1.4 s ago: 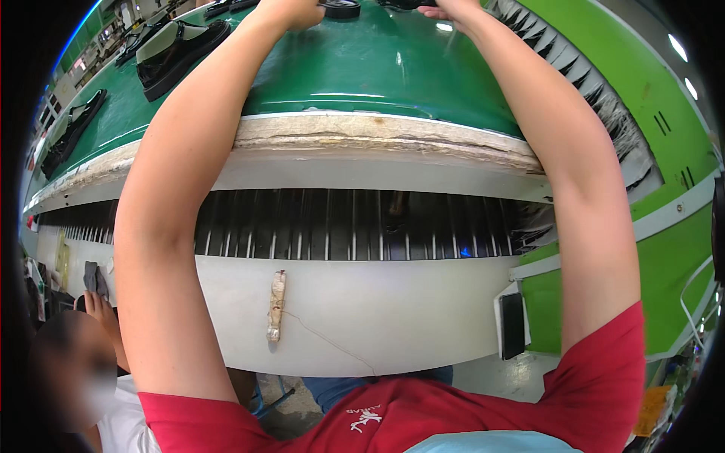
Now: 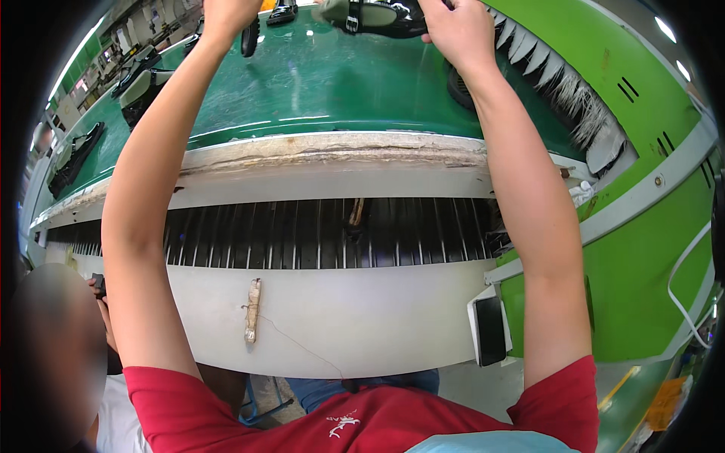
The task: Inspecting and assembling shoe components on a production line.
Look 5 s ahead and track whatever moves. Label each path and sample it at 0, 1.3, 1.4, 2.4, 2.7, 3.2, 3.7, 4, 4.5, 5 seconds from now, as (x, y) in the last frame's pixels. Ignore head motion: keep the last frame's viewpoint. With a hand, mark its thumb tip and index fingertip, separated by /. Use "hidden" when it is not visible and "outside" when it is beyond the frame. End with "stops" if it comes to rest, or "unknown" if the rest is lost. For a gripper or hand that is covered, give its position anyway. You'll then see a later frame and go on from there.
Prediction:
black rubber shoe sole: (249, 36) (363, 278) (367, 282) (358, 346) (359, 319) (379, 356) (381, 343) (357, 319) (362, 315) (359, 308)
glossy black shoe upper on green last: (376, 17) (422, 350) (422, 350) (422, 350) (422, 350) (422, 350) (422, 350) (426, 295) (426, 314) (440, 318)
left hand: outside (293, 258)/(276, 245) (311, 268)/(290, 249) (346, 351)/(344, 336) (349, 297)/(349, 286) (364, 311)/(363, 295) (362, 291)/(363, 280) (331, 272)/(335, 269) (327, 270)/(331, 261) (336, 261)/(337, 248)
right hand: outside/(439, 13) (399, 274)/(414, 243) (392, 276)/(405, 248) (367, 353)/(370, 344) (372, 300)/(371, 295) (407, 309)/(391, 305) (402, 303)/(400, 294) (413, 302)/(437, 270) (414, 348)/(451, 318) (449, 332)/(433, 315)

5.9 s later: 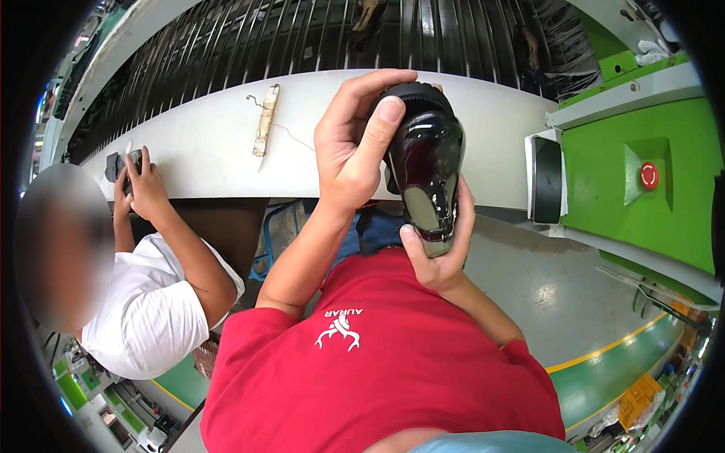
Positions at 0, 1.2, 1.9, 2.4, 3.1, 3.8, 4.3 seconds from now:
black rubber shoe sole: (415, 93) (398, 92) (395, 94) (394, 93) (393, 96) (405, 96) (418, 102)
glossy black shoe upper on green last: (427, 168) (418, 168) (416, 170) (414, 169) (410, 169) (420, 171) (427, 173)
left hand: (398, 102)/(401, 68) (434, 142)/(398, 65) (431, 135)/(395, 68) (429, 132)/(394, 66) (422, 134)/(390, 76) (434, 136)/(409, 79) (440, 145)/(421, 80)

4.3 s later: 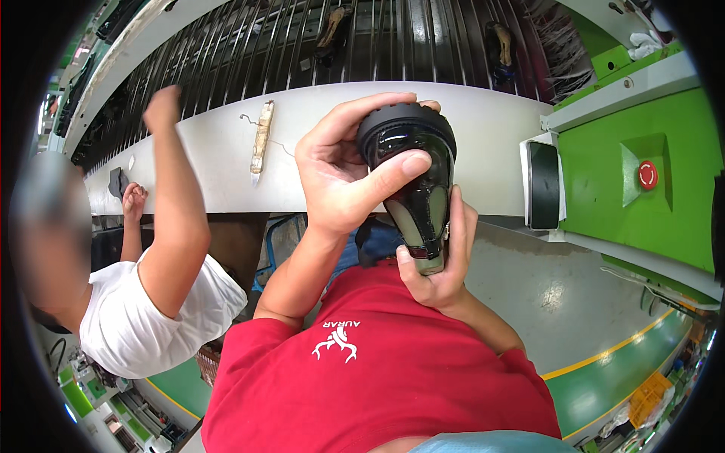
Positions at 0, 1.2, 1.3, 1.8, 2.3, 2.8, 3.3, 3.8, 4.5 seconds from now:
black rubber shoe sole: (403, 116) (418, 102) (419, 94) (436, 134) (426, 132) (413, 158) (416, 154) (407, 135) (378, 183)
glossy black shoe upper on green last: (416, 187) (438, 178) (440, 175) (477, 154) (469, 154) (459, 164) (457, 160) (446, 154) (373, 239)
left hand: (424, 159)/(403, 95) (442, 134)/(441, 89) (455, 123)/(445, 85) (433, 148)/(424, 106) (422, 148)/(412, 110) (408, 132)/(409, 101) (399, 121)/(411, 106) (390, 134)/(394, 117) (328, 181)/(340, 156)
right hand: (402, 251)/(459, 187) (421, 241)/(478, 177) (427, 235)/(478, 171) (484, 211)/(479, 159) (480, 209)/(471, 159) (472, 218)/(472, 170) (458, 218)/(480, 154) (440, 218)/(476, 151) (370, 228)/(380, 159)

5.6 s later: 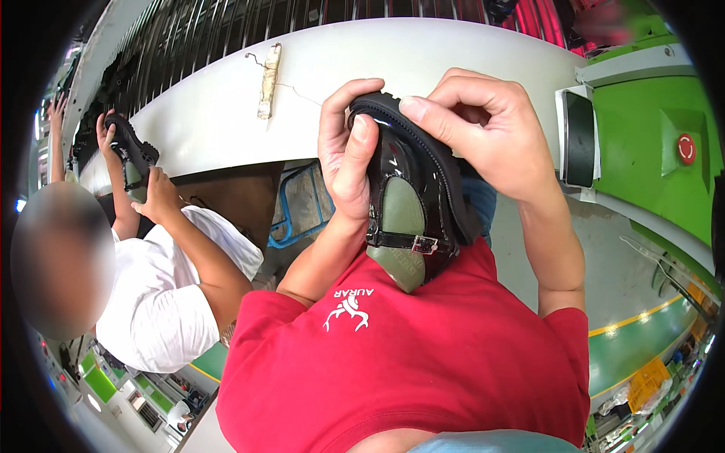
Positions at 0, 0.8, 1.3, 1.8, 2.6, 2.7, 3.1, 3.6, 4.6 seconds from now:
black rubber shoe sole: (439, 159) (542, 79) (465, 30) (475, 37) (505, 45) (504, 50) (440, 124) (427, 140) (420, 131)
glossy black shoe upper on green last: (403, 202) (478, 88) (404, 32) (430, 50) (480, 54) (480, 61) (426, 95) (419, 110) (412, 95)
left hand: (364, 120)/(370, 82) (397, 99)/(389, 35) (427, 64)/(382, 0) (425, 99)/(400, 28) (473, 104)/(432, 40) (471, 113)/(434, 44) (388, 136)/(422, 97) (444, 155)/(414, 81) (434, 138)/(402, 98)
right hand: (413, 107)/(418, 122) (491, 133)/(542, 15) outside (504, 8)/outside (523, 25)/(484, 10) (519, 32)/(483, 13) (447, 160)/(449, 58) (448, 151)/(427, 116) (435, 139)/(411, 106)

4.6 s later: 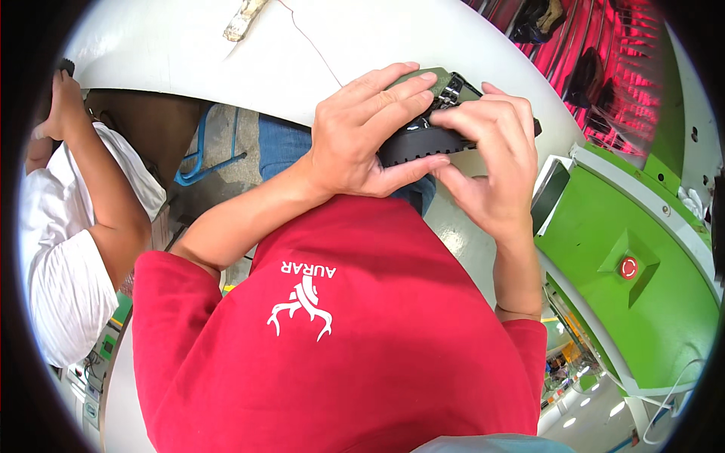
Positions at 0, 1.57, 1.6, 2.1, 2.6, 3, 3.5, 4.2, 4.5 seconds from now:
black rubber shoe sole: (428, 143) (450, 178) (450, 178) (449, 171) (512, 89) (458, 115) (472, 118) (469, 111) (469, 121)
glossy black shoe upper on green last: (442, 100) (458, 144) (459, 143) (457, 138) (452, 189) (485, 95) (496, 101) (492, 93) (487, 95)
left hand: (435, 154)/(431, 98) (421, 158)/(487, 108) (420, 159)/(487, 109) (414, 155)/(479, 100) (482, 159)/(467, 32) (435, 116)/(455, 32) (447, 107)/(465, 30) (478, 121)/(493, 53) (458, 121)/(498, 61)
right hand: (434, 154)/(443, 118) (448, 186)/(508, 147) (449, 186)/(506, 150) (451, 186)/(492, 163) (451, 221)/(541, 108) (464, 145)/(549, 104) (474, 152)/(572, 153) (466, 124)/(488, 122) (473, 126)/(520, 118)

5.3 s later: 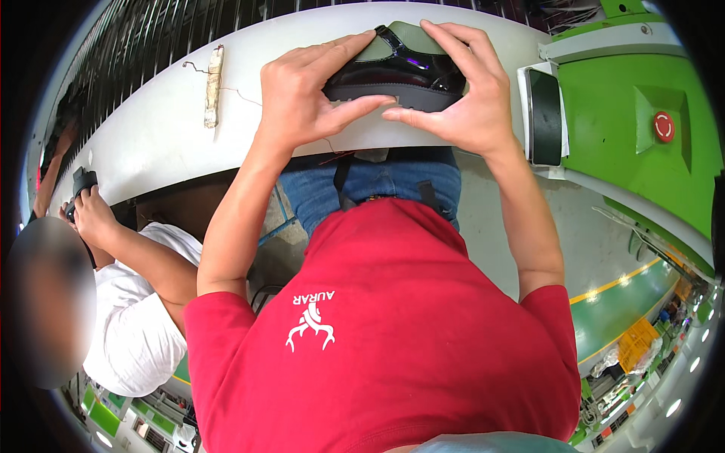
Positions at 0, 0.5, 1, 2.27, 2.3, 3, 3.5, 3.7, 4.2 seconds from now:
black rubber shoe sole: (391, 93) (363, 97) (164, 125) (249, 90) (245, 94) (250, 135) (275, 141) (285, 144) (296, 53)
glossy black shoe upper on green last: (402, 61) (371, 60) (142, 114) (302, 84) (297, 86) (308, 108) (308, 116) (298, 119) (334, 106)
tape-wrapped knife tool with wire: (213, 89) (213, 89) (214, 100) (413, 43) (409, 43) (455, 21) (422, 53) stops
left hand: (385, 98)/(375, 35) (361, 103)/(341, 43) (157, 141)/(109, 139) (353, 85)/(352, 23) (341, 75)/(341, 22) (378, 144)/(346, 71) (319, 159)/(244, 114) (268, 125)/(207, 114) (317, 88)/(289, 28)
right hand: (396, 110)/(426, 26) (373, 111)/(393, 16) (217, 73)/(240, 34) outside/(431, 20) outside/(427, 22) outside (325, 149)/(327, 89) (335, 133)/(340, 89) (352, 152)/(393, 83)

